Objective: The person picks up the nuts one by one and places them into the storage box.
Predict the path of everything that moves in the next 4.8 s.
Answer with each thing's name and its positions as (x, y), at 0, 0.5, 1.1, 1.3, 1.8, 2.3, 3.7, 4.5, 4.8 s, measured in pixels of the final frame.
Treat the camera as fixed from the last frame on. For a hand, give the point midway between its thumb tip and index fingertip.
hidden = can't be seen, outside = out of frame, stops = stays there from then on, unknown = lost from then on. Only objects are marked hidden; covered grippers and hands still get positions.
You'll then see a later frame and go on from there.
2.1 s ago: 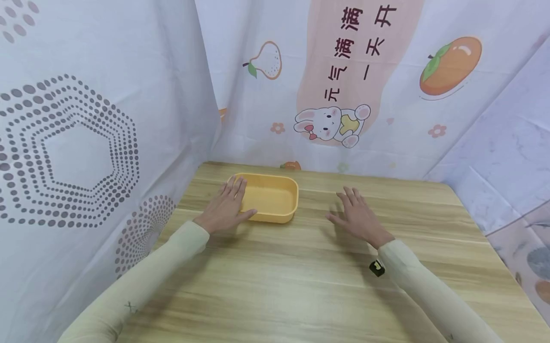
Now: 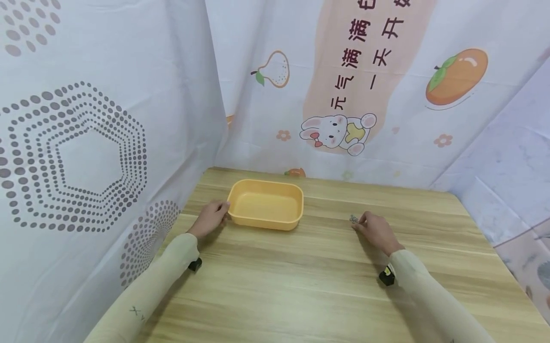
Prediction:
right hand: (357, 227) (358, 227) (359, 227) (359, 227) (359, 228) (358, 224) (348, 218) (343, 217) (340, 217)

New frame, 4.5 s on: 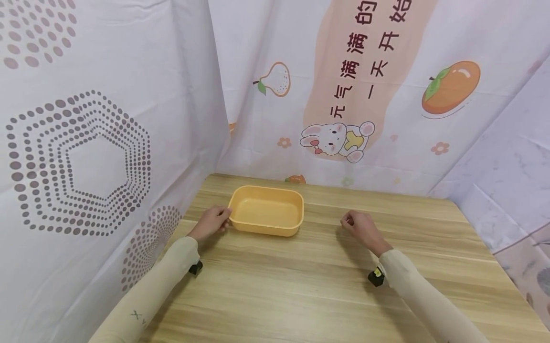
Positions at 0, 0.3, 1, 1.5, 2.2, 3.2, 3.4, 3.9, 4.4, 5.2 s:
small metal nut: (342, 221) (340, 220) (333, 219) (329, 219) (323, 220) (313, 221) (311, 221) (310, 221) (303, 220) (296, 222)
right hand: (342, 223) (340, 223) (335, 222) (331, 222) (325, 222) (316, 220) (314, 220) (310, 220) (305, 220) (301, 222)

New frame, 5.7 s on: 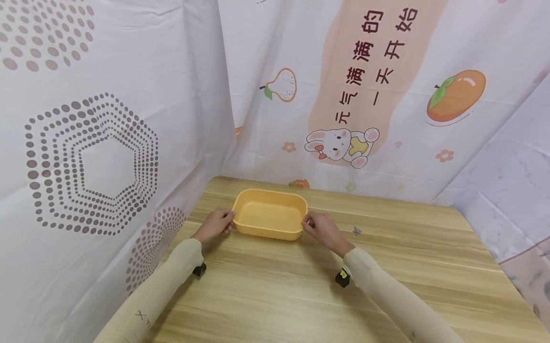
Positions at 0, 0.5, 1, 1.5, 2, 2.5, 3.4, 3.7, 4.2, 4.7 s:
small metal nut: (302, 222) (297, 220) (243, 223) stops
right hand: (301, 226) (300, 226) (300, 226) (309, 224) (321, 227) (335, 229) (360, 236) (365, 239) (364, 240) (361, 238)

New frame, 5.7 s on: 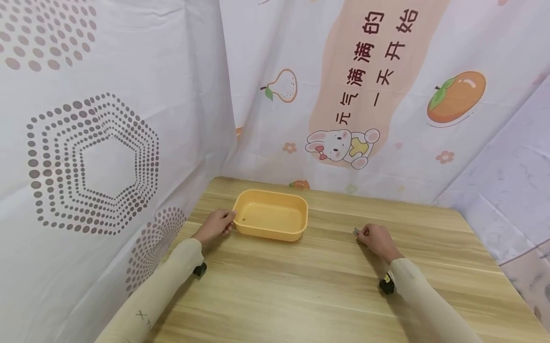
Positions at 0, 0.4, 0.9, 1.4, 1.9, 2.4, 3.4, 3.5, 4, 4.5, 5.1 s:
small metal nut: hidden hidden hidden hidden hidden (351, 227) (337, 221) (335, 221) (329, 218) (324, 218) (319, 217)
right hand: (360, 239) (362, 239) (363, 238) (358, 234) (355, 232) (350, 229) (337, 222) (336, 222) (329, 220) (324, 220) (320, 219)

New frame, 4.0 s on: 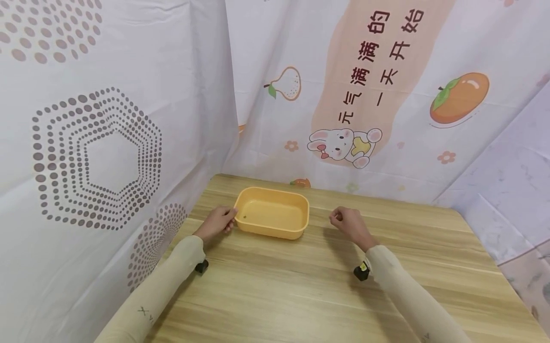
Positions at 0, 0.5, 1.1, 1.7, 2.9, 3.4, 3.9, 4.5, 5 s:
small metal nut: (330, 217) (326, 217) (321, 216) (315, 215) (307, 216) (305, 217) (246, 210) stops
right hand: (331, 219) (326, 219) (321, 218) (314, 218) (306, 219) (304, 220) (305, 220) (311, 221) (321, 223)

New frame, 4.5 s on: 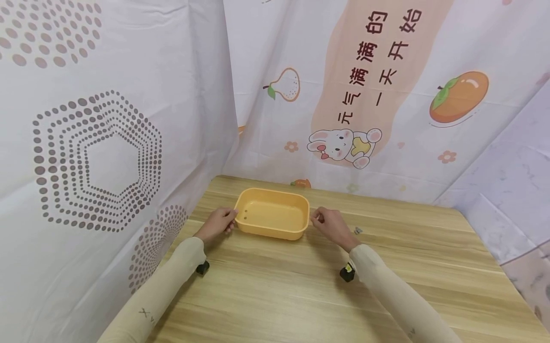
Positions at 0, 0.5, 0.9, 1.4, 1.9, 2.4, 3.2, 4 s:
right hand: (311, 221) (321, 223) (332, 226) (342, 228) (356, 231) (362, 235) stops

